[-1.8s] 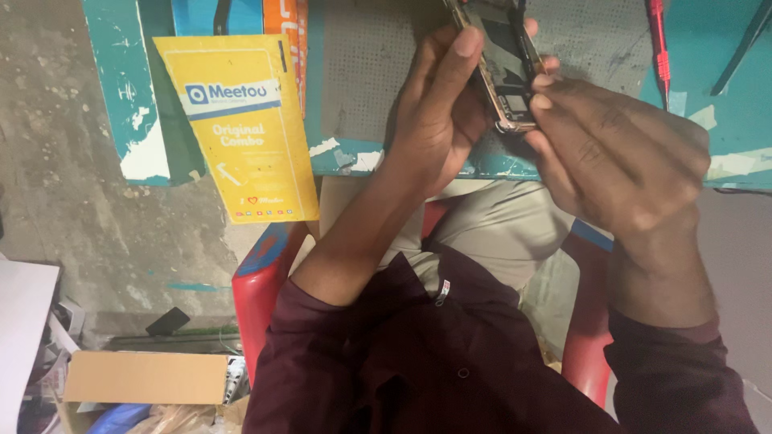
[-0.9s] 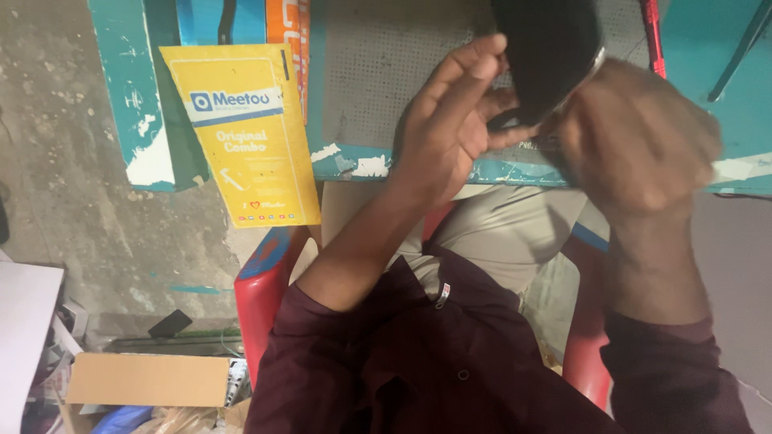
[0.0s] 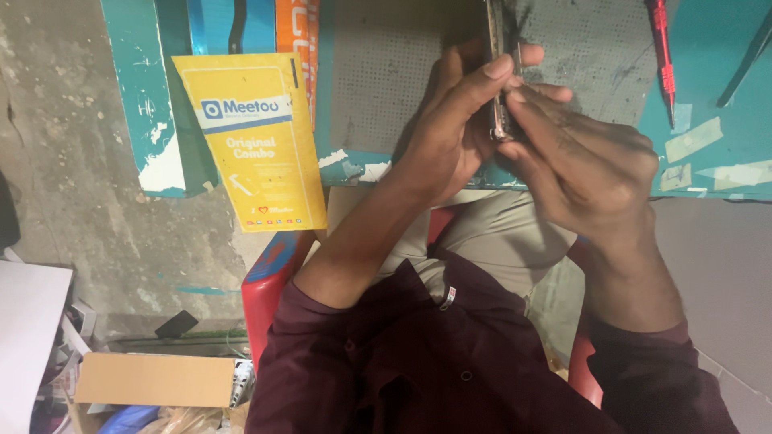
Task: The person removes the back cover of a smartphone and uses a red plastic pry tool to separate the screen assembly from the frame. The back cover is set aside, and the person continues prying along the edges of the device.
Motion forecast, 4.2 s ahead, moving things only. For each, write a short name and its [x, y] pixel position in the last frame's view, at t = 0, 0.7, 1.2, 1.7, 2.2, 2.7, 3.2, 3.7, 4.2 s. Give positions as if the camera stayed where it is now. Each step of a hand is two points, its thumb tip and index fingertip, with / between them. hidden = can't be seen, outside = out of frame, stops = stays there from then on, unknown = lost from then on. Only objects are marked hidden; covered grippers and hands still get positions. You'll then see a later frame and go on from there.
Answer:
smartphone body with screen and exposed internals: [502, 66] [506, 70] [521, 65] [578, 47] [612, 35] [572, 48] [543, 65] [520, 74] [515, 83]
dark phone back cover: [493, 54] [497, 55] [512, 53] [500, 66] [468, 59] [353, 47] [338, 39] [344, 29] [343, 36]
yellow Meetoo packet: [255, 142] [255, 142] [255, 142] [255, 142] [255, 142] [255, 142] [245, 156] [188, 188] [142, 215]
left hand: [490, 68]/[510, 48] [492, 68]/[503, 37] [509, 66]/[523, 45] [490, 80]/[525, 53] [438, 85]/[496, 54] [347, 101]/[351, 57] [373, 115]/[297, 58] [383, 115]/[349, 65] [425, 128]/[423, 79]
right hand: [502, 132]/[515, 93] [516, 125]/[525, 97] [531, 121]/[543, 93] [611, 105]/[655, 46] [676, 82]/[692, 39] [648, 99]/[660, 64] [631, 98]/[631, 68] [621, 94]/[610, 63] [617, 100]/[604, 70]

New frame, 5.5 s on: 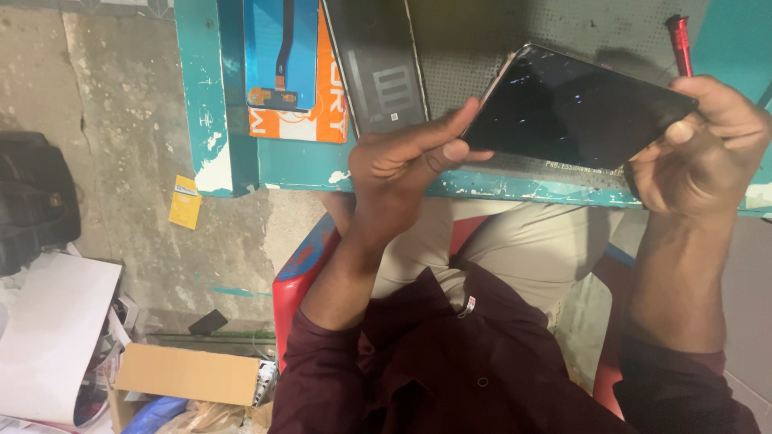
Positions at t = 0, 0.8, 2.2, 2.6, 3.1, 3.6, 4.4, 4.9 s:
smartphone body with screen and exposed internals: [577, 108] [599, 104] [544, 107] stops
red screwdriver-like pry tool: [682, 51] [682, 51] [682, 51] [682, 51] [676, 57] [686, 58] [705, 60] [684, 63]
left hand: [459, 146]/[467, 113] [461, 95]/[472, 69] [459, 128]/[480, 94] [474, 141]/[466, 89] [462, 111]/[476, 93] [465, 108]/[466, 101] [502, 27]/[477, 32] [495, 139]/[481, 65]
right hand: [672, 124]/[675, 93] [694, 129]/[709, 109] [626, 151]/[623, 122] [677, 123]/[691, 88] [682, 116]/[682, 104] [729, 107]/[725, 93] [731, 65]/[717, 71] [676, 76]/[689, 69]

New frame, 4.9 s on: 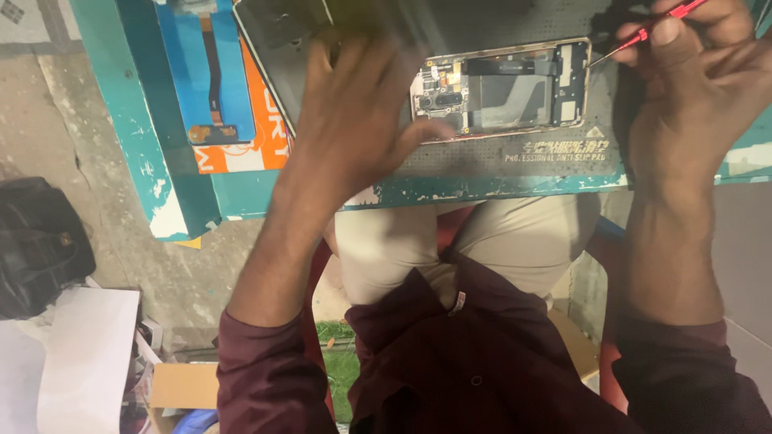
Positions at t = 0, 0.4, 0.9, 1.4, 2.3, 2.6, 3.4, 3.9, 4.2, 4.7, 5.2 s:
red screwdriver-like pry tool: [654, 28] [671, 32] [690, 92] [638, 103] [620, 98] [610, 106] [645, 85] [632, 80] [638, 80] [614, 98] [618, 90]
left hand: [448, 137]/[420, 55] [438, 154]/[407, 36] [438, 160]/[413, 75] [439, 161]/[411, 75] [443, 159]/[407, 81] [440, 159]/[404, 81] [412, 157]/[407, 71] [386, 125]/[370, 118] [388, 126]/[380, 125] [391, 130]/[389, 123] [389, 133]/[393, 123]
right hand: [658, 31]/[677, 18] [683, 43]/[677, 38] [630, 93]/outside [589, 101]/[724, 81] [596, 87]/[683, 52] [595, 86]/[657, 60] [604, 105]/[646, 82] [619, 100]/[628, 85] [609, 100]/[640, 73] [567, 110]/[677, 75] [567, 110]/[679, 70]

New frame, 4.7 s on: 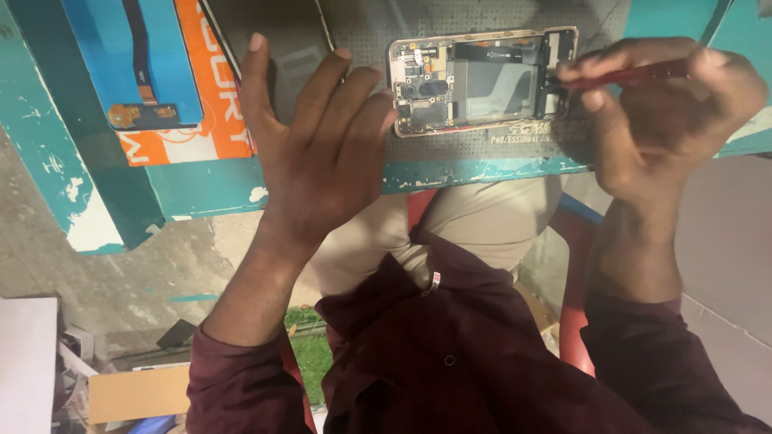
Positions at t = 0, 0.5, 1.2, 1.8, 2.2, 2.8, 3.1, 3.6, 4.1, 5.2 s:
red screwdriver-like pry tool: [633, 75] [637, 65] [634, 67] [649, 58] [633, 73] [637, 70] [633, 72] [674, 69] [675, 72] [656, 76]
left hand: [377, 108]/[378, 101] [373, 111]/[381, 100] [365, 118]/[383, 102] [370, 110]/[386, 100] [376, 106]/[390, 99] [381, 107]/[391, 97] [378, 108]/[391, 100] [379, 108]/[390, 101] [383, 106]/[393, 90] [387, 112]/[390, 90]
right hand: [566, 86]/[713, 50] [565, 86]/[713, 45] [568, 87]/[716, 51] [575, 76]/[729, 32] [565, 85]/[708, 50] [572, 89]/[708, 52] [576, 85]/[705, 58] [603, 68]/outside [600, 53]/outside [613, 59]/[736, 35]

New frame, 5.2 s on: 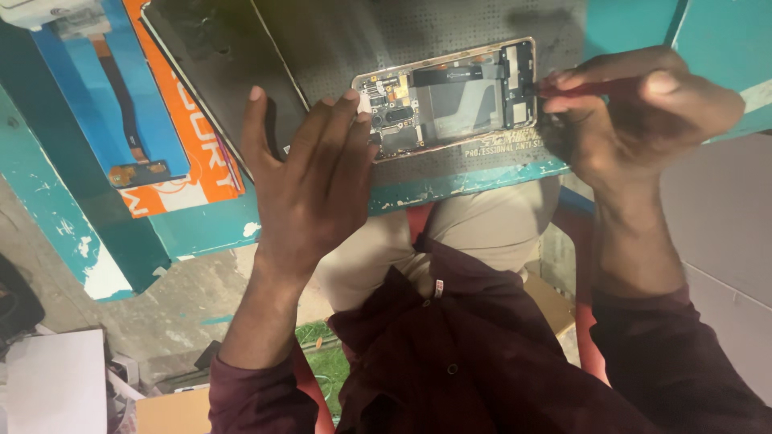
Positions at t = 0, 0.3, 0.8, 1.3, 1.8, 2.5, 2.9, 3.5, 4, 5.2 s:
red screwdriver-like pry tool: [600, 89] [594, 96] [588, 91] [575, 88] [596, 77] [593, 73] [592, 72] [582, 80] stops
right hand: [563, 73]/[659, 50] [564, 77]/[647, 64] [554, 95]/[626, 72] [538, 117]/[606, 89] [551, 96]/[645, 60] [533, 91]/[653, 43] [539, 92]/[650, 43] [530, 102]/[625, 66] [539, 90]/[637, 39] [538, 103]/[624, 67]

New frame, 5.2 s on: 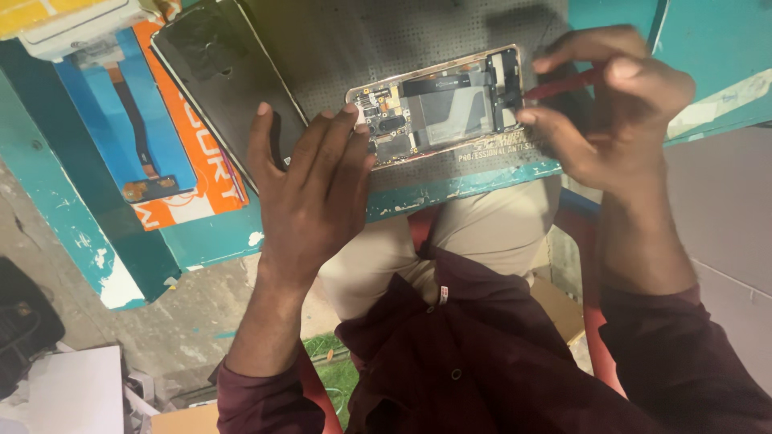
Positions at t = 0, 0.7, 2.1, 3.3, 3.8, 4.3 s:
red screwdriver-like pry tool: [567, 84] [569, 81] [617, 90] [592, 126] [580, 123] [579, 122]
right hand: [527, 109]/[600, 72] [524, 109]/[625, 58] [564, 93]/[696, 68] [541, 137]/[650, 121] [533, 134]/[630, 113] [560, 121]/[616, 102]

